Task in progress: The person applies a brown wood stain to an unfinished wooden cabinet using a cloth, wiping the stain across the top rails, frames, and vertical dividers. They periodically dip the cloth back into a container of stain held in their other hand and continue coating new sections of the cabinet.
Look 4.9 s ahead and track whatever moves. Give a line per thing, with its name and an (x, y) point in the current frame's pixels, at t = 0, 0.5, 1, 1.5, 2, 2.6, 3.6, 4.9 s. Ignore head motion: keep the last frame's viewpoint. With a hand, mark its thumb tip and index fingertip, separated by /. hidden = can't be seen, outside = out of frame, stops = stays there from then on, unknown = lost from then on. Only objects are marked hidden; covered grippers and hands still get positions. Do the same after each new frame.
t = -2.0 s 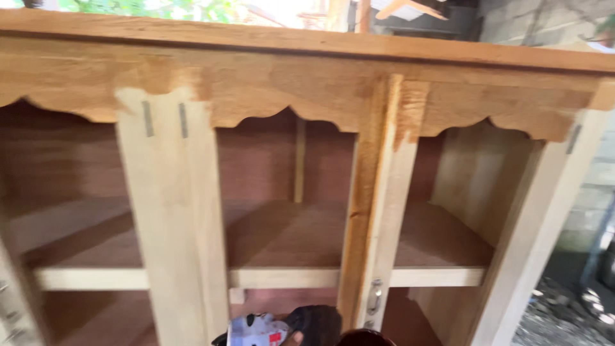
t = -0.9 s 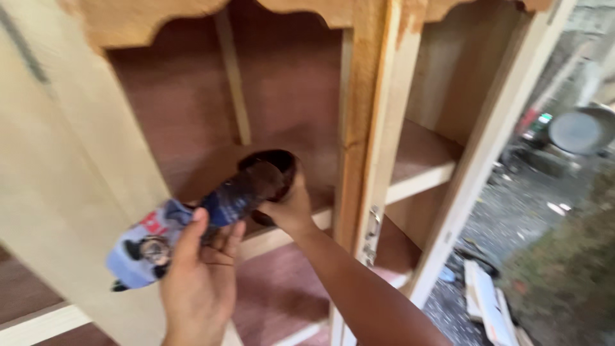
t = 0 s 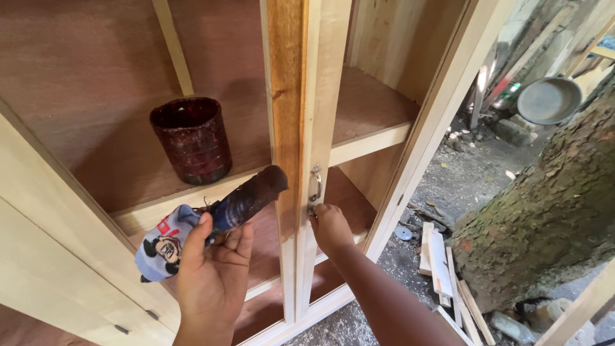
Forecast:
blue Mickey Mouse sock cloth: (209, 221) (203, 235) (207, 235) (201, 209) (201, 194) (209, 225) (199, 201) (220, 111)
dark red stain can: (192, 140) (192, 140) (192, 140) (192, 140) (192, 140) (192, 140) (192, 140) (218, 166)
wooden cabinet door frame with metal handle: (318, 163) (318, 163) (318, 163) (313, 160) (311, 159) (308, 159) (450, 128) outside
left hand: (205, 221)/(208, 217) (197, 234)/(204, 231) (202, 233)/(208, 230) (197, 205)/(201, 200) (198, 188)/(201, 185) (207, 220)/(208, 218) (199, 197)/(196, 194) (220, 135)/(207, 116)
right hand: (310, 217)/(315, 214) (314, 220)/(313, 214) (308, 220)/(315, 218) (291, 192)/(307, 182) (300, 178)/(302, 182) (308, 169)/(297, 177) (339, 200)/(392, 172) (197, 173)/(232, 117)

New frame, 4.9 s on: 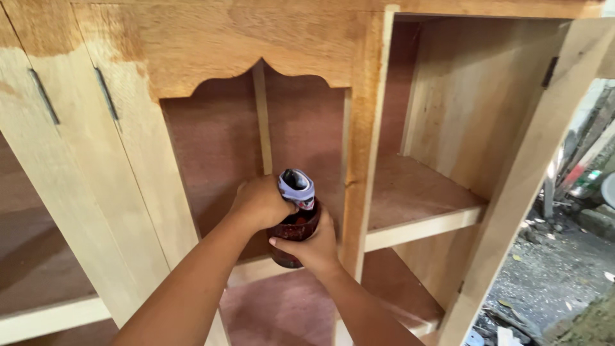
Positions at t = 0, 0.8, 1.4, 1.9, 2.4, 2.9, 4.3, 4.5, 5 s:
blue Mickey Mouse sock cloth: (296, 192) (263, 271) (288, 133) (311, 60) (315, 37) (321, 20) (336, 222) (331, 276) (341, 210)
dark red stain can: (292, 236) (351, 308) (383, 262) (394, 249) (397, 249) (395, 242) (409, 266) (412, 276) (415, 281)
left hand: (294, 211)/(285, 196) (266, 263)/(263, 259) (308, 145)/(293, 121) (329, 82)/(319, 51) (335, 64)/(324, 29) (339, 24)/(311, 6) (342, 240)/(342, 199) (337, 287)/(340, 254) (333, 226)/(345, 189)
right hand: (273, 241)/(304, 197) (329, 323)/(349, 256) (365, 280)/(380, 225) (374, 267)/(394, 216) (377, 267)/(398, 217) (374, 263)/(394, 210) (389, 283)/(412, 235) (395, 295)/(417, 248) (392, 294)/(415, 249)

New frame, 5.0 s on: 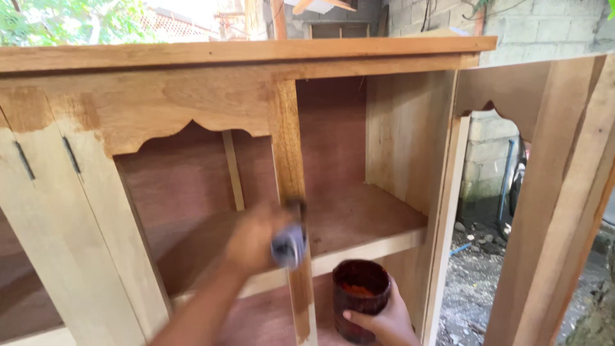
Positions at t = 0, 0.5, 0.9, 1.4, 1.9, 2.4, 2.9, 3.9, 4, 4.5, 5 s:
blue Mickey Mouse sock cloth: (290, 236) (300, 222) (309, 341) outside (305, 257) outside outside (305, 332) (307, 326) outside outside
dark red stain can: (361, 299) (368, 315) outside outside outside outside outside outside outside outside outside
left hand: (284, 251)/(292, 218) (294, 233)/(309, 217) outside/(315, 335) outside/(323, 338) (297, 267)/(311, 249) outside outside (310, 326)/(309, 322) (302, 318)/(312, 320) outside outside/(308, 339)
right hand: (348, 314)/(371, 270) (354, 334)/(379, 288) outside/(384, 327) outside outside/(381, 344) outside outside outside outside outside outside

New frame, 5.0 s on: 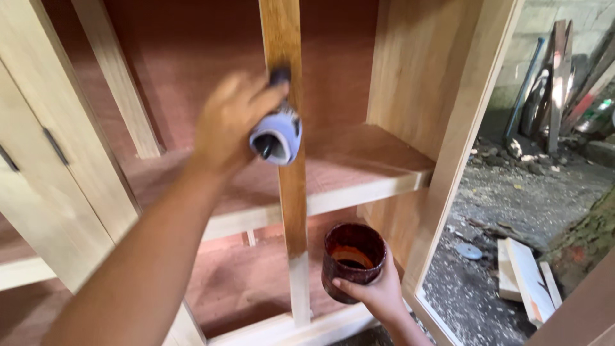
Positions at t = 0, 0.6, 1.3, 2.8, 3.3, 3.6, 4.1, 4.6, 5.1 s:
blue Mickey Mouse sock cloth: (277, 123) (303, 272) (277, 203) (285, 280) (288, 138) (276, 17) outside (286, 91) outside
dark red stain can: (352, 262) (363, 288) (352, 295) (343, 283) (335, 221) (344, 148) (366, 22) (408, 94) (327, 83)
left hand: (269, 129)/(282, 102) (302, 280)/(310, 269) (287, 217)/(282, 190) (298, 264)/(295, 250) (290, 144)/(294, 117) (270, 21)/outside outside (285, 82)/(300, 73) outside
right hand: (337, 282)/(364, 236) (348, 310)/(375, 266) (336, 317)/(364, 270) (327, 305)/(354, 255) (316, 246)/(343, 194) (321, 175)/(359, 124) (334, 49)/outside (379, 125)/(422, 63) (294, 116)/(353, 50)

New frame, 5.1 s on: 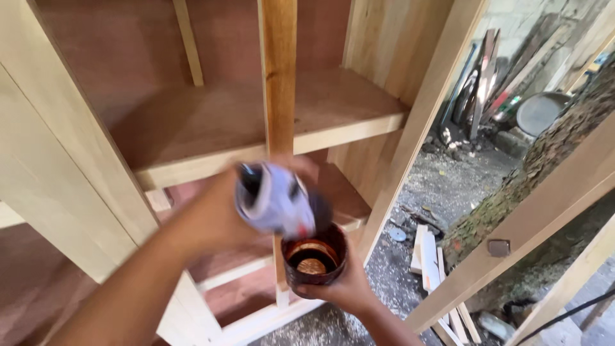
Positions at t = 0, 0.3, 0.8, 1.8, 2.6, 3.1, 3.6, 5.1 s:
blue Mickey Mouse sock cloth: (281, 202) (298, 261) (256, 205) (218, 19) (223, 125) (207, 179) (212, 182) outside
dark red stain can: (313, 260) (306, 281) (288, 240) (319, 167) (308, 180) hidden hidden hidden
left hand: (292, 233)/(308, 184) (289, 272)/(300, 252) (265, 220)/(261, 201) (225, 8)/(219, 7) (225, 122)/(222, 117) (218, 174)/(212, 159) (223, 177)/(223, 161) outside
right hand: (302, 289)/(324, 227) (277, 296)/(304, 231) (275, 261)/(296, 203) (305, 187)/(340, 139) (295, 202)/(325, 151) unknown

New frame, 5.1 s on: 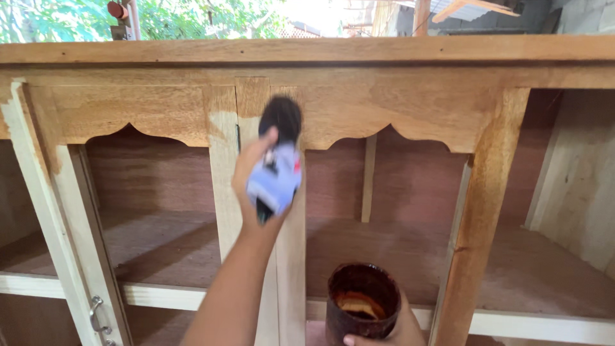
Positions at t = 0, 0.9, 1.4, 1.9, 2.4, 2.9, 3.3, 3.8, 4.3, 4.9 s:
blue Mickey Mouse sock cloth: (277, 161) (280, 159) (281, 246) (282, 228) (283, 258) (269, 286) (279, 245) (272, 214) (268, 207) outside
dark red stain can: hidden (361, 300) (360, 311) (365, 319) (355, 335) outside (361, 340) (359, 330) (353, 338) outside
left hand: (282, 166)/(274, 153) (290, 165)/(274, 133) (289, 221)/(285, 200) (288, 208)/(284, 186) (283, 251)/(285, 245) (269, 298)/(283, 265) (270, 254)/(291, 236) (263, 224)/(276, 210) (259, 221)/(276, 201) outside

